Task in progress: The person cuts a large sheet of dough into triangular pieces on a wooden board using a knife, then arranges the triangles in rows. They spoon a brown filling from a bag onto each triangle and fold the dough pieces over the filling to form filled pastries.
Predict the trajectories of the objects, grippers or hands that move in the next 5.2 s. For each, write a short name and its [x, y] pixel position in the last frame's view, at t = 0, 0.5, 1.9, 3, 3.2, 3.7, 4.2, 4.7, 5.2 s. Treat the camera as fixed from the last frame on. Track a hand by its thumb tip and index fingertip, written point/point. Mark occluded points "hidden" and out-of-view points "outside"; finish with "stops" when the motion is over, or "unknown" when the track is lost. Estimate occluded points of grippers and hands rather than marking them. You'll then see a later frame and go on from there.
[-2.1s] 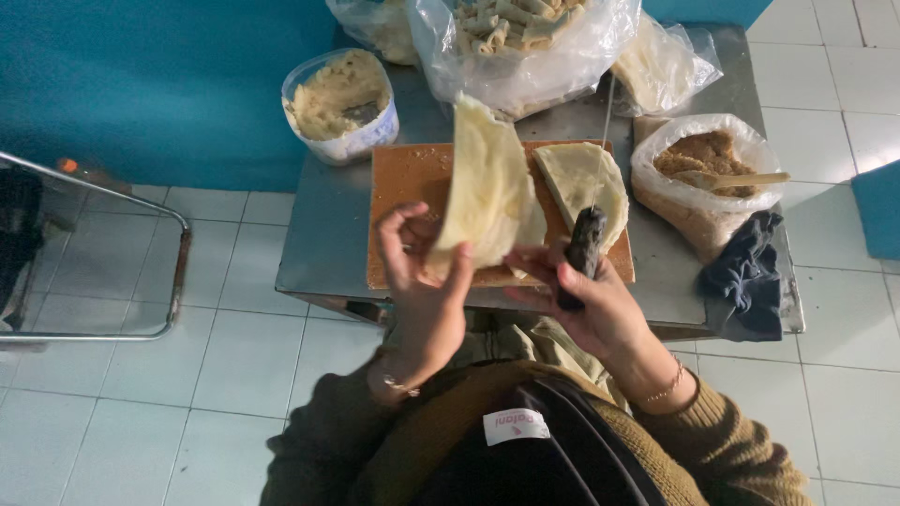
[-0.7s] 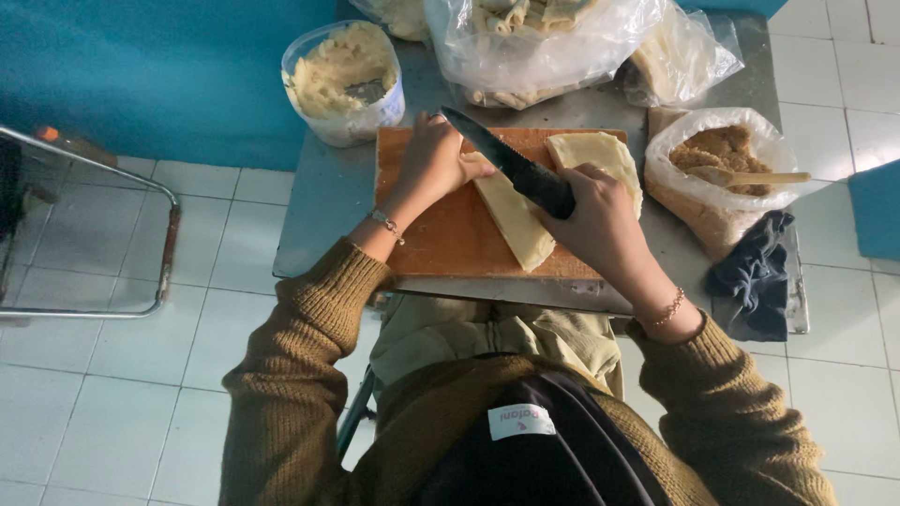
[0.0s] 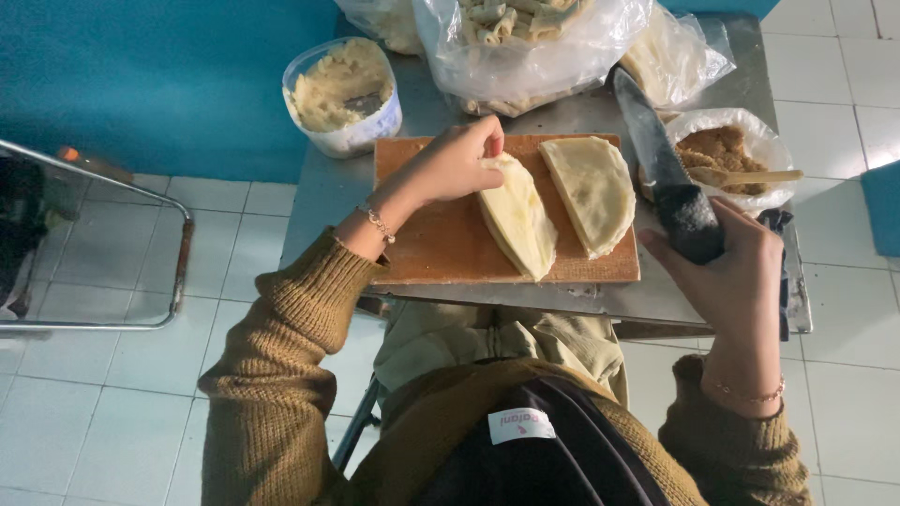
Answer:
knife with black handle: [667, 171] [638, 189] [486, 210] [488, 222] [487, 224] [489, 229] [561, 280] [533, 354] [643, 316]
stack of dough sheets: [517, 215] [473, 178] [472, 197] [474, 198] [474, 199] [474, 194] [433, 206] [433, 226] [472, 180]
left hand: [501, 177]/[494, 150] [438, 185]/[425, 154] [447, 216]/[482, 186] [444, 221]/[482, 189] [447, 217]/[488, 184] [447, 206]/[423, 191] [427, 202]/[415, 168] [427, 226]/[423, 183] [476, 168]/[486, 155]
right hand: [645, 236]/[678, 207] [624, 249]/[663, 201] [492, 246]/[488, 202] [499, 262]/[494, 215] [503, 269]/[499, 224] [509, 281]/[505, 233] [586, 326]/[590, 262] [587, 368]/[588, 235] [669, 352]/[695, 212]

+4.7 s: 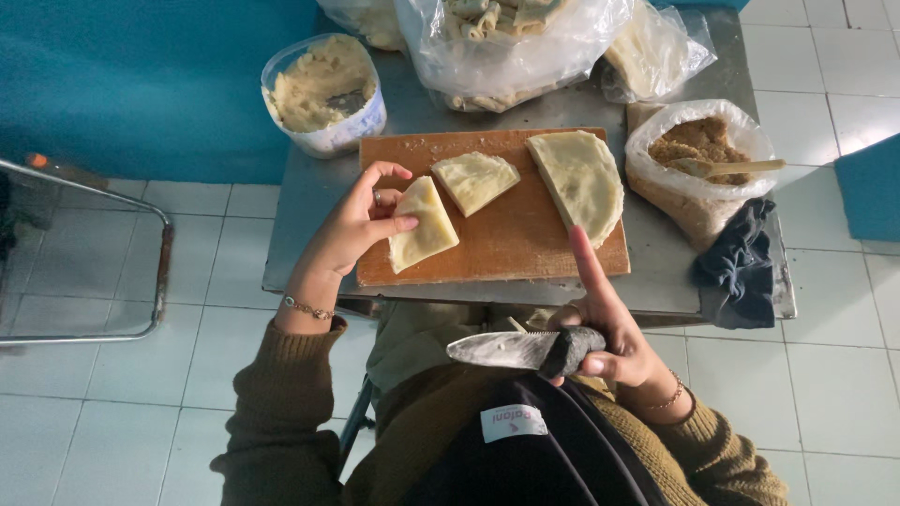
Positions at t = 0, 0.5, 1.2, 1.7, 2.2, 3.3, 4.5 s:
knife with black handle: [527, 350] [634, 308] [629, 292] [647, 271] [646, 258] [799, 177] [541, 230]
stack of dough sheets: [422, 225] [458, 177] [479, 180] [479, 182] [311, 204] [314, 188] [314, 188]
stack of dough sheets: [578, 184] [578, 184] [578, 184] [578, 184] [578, 184] [571, 165] [502, 203]
left hand: [416, 225]/[410, 181] [463, 165]/[472, 151] [489, 169]/[493, 148] [484, 188]/[479, 154] [306, 196]/[309, 179] [598, 249]/[603, 190] [479, 193]/[506, 167]
right hand: [581, 362]/[577, 229] [661, 343]/[682, 203] [665, 330]/[694, 206] [684, 321]/[712, 198] [681, 312]/[718, 203] [777, 263]/[743, 235] [558, 275]/[555, 223]

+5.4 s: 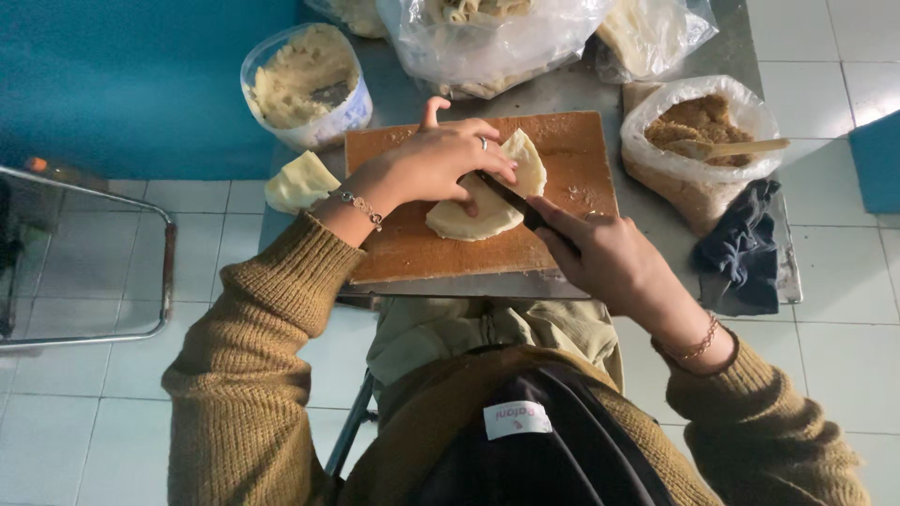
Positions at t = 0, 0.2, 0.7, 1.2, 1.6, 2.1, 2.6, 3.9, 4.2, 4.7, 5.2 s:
knife with black handle: [523, 209] [530, 214] [514, 209] [534, 226] [539, 234] [549, 246] [554, 260] [453, 200] stops
stack of dough sheets: [492, 194] [493, 191] [493, 190] [497, 189] [502, 195] [494, 187] [497, 193] [517, 162] [519, 164] [628, 159] [625, 219]
clear plastic bag of dough sheets: [654, 35] [654, 35] [654, 35] [654, 35] [654, 35] [654, 35] [654, 35] [654, 35] [654, 35] [654, 35] [620, 31]
left hand: [468, 219]/[509, 186] [467, 208]/[508, 178] [469, 207]/[511, 179] [472, 212]/[514, 178] [475, 218]/[519, 186] [476, 202]/[507, 143] [481, 219]/[465, 190] [514, 159]/[475, 152] [519, 168]/[491, 154] [648, 111]/[624, 67] [664, 45]/[674, 43]
right hand: [542, 240]/[532, 200] [544, 241]/[535, 201] [528, 233]/[523, 191] [552, 259]/[546, 212] [557, 270]/[550, 222] [563, 276]/[558, 227] [571, 300]/[566, 254] [520, 171]/[541, 134] [523, 177]/[544, 138] [631, 169]/[624, 132] [625, 237]/[623, 206]

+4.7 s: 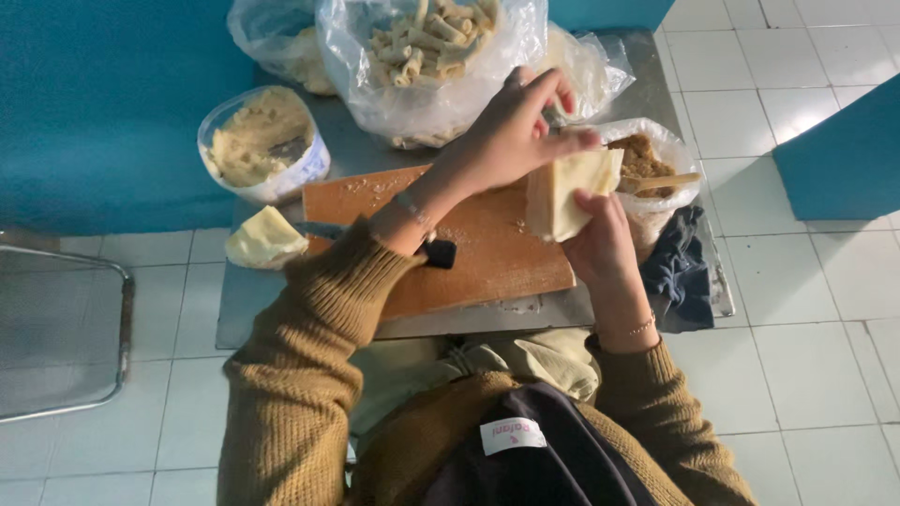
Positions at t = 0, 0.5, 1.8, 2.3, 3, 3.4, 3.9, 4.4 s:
stack of dough sheets: [574, 191] [575, 252] [745, 103] [673, 111] [655, 159] [608, 94] [606, 116] [556, 106]
clear plastic bag of dough sheets: [584, 73] [558, 76] [592, 111] [587, 89] [596, 67] [611, 77] [638, 111] [592, 101]
left hand: [586, 148]/[561, 110] [598, 86]/[607, 84] [587, 118]/[587, 99] [609, 106]/[627, 116] [615, 164]/[621, 152] [631, 193]/[627, 170] [605, 123]/[659, 69] [607, 108]/[614, 100]
right hand: [578, 199]/[569, 166] [581, 262]/[576, 232] [758, 103]/[745, 73] [687, 129]/[656, 97] [661, 153]/[641, 143] [601, 102]/[586, 105] [690, 138]/[687, 137] [632, 142]/[627, 119]

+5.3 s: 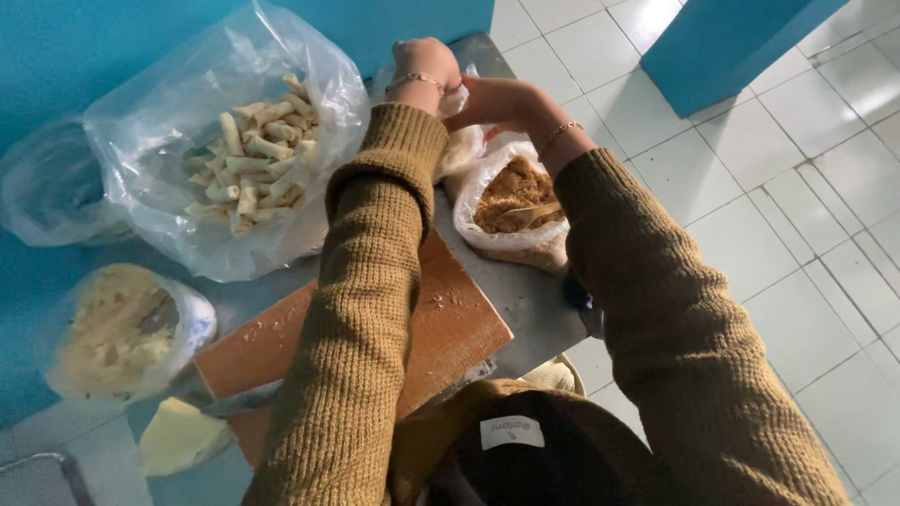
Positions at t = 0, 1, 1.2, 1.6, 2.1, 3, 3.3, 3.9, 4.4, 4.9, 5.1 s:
knife with black handle: [335, 384] [335, 384] [335, 384] [311, 361] [344, 228] [346, 237] stops
stack of dough sheets: [183, 437] [183, 437] [183, 437] [215, 400] [208, 401] [191, 420] stops
clear plastic bag of dough sheets: [450, 126] [417, 151] stops
thin stack of dough triangles: hidden hidden hidden hidden hidden [365, 337] [382, 342] [404, 345] [374, 353] [381, 341] [390, 336]
single dough triangle: hidden hidden hidden hidden hidden hidden hidden [425, 324] [444, 270] [462, 311] [454, 344]
left hand: [466, 81]/[444, 72] [230, 349]/[206, 328] [221, 387]/[194, 373] [247, 376]/[208, 371] [229, 382]/[188, 376] [385, 348]/[343, 308] [425, 362]/[372, 314] [403, 352]/[373, 322] [365, 357]/[333, 331] [373, 347]/[342, 323] [380, 344]/[355, 315]
right hand: [415, 134]/[426, 92] [492, 50]/outside [565, 260]/[487, 197] [371, 364]/[328, 333] [370, 204]/[356, 203] [405, 360]/[390, 338] [424, 342]/[411, 337] [444, 270]/[436, 280] [473, 268]/[463, 263] [504, 297]/[477, 293] [469, 340]/[450, 321]

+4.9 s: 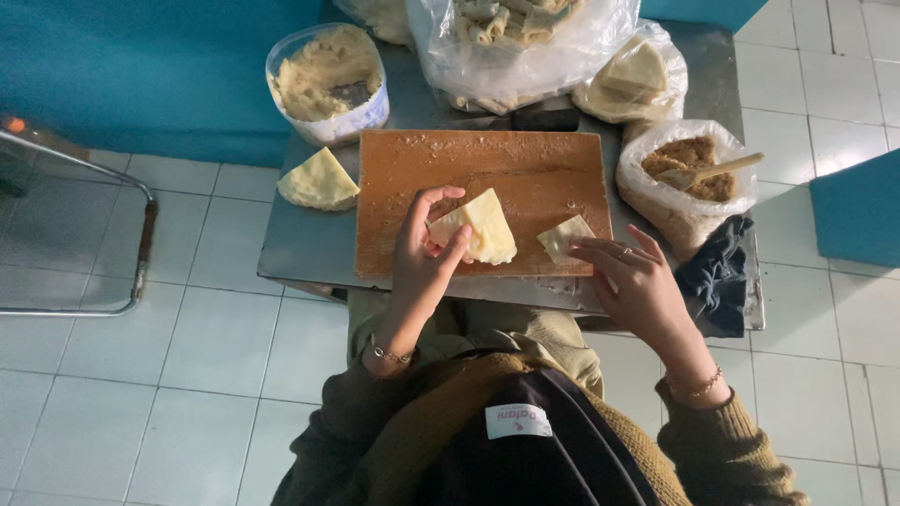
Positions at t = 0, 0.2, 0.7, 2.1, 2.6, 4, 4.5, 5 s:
thin stack of dough triangles: [478, 229] [488, 229] [492, 230] [504, 238] stops
left hand: [469, 229]/[459, 194] [478, 229]/[472, 195] [500, 253]/[488, 194] [497, 278]/[499, 199] [507, 280]/[499, 196] [516, 273]/[502, 208] [528, 286]/[503, 204] [518, 278]/[501, 202]
right hand: [593, 267]/[573, 248] [551, 272]/[550, 243] [510, 263]/[512, 242] [515, 279]/[518, 254] [521, 269]/[519, 256] [515, 266]/[516, 249] [520, 269]/[519, 249] [520, 272]/[519, 256]

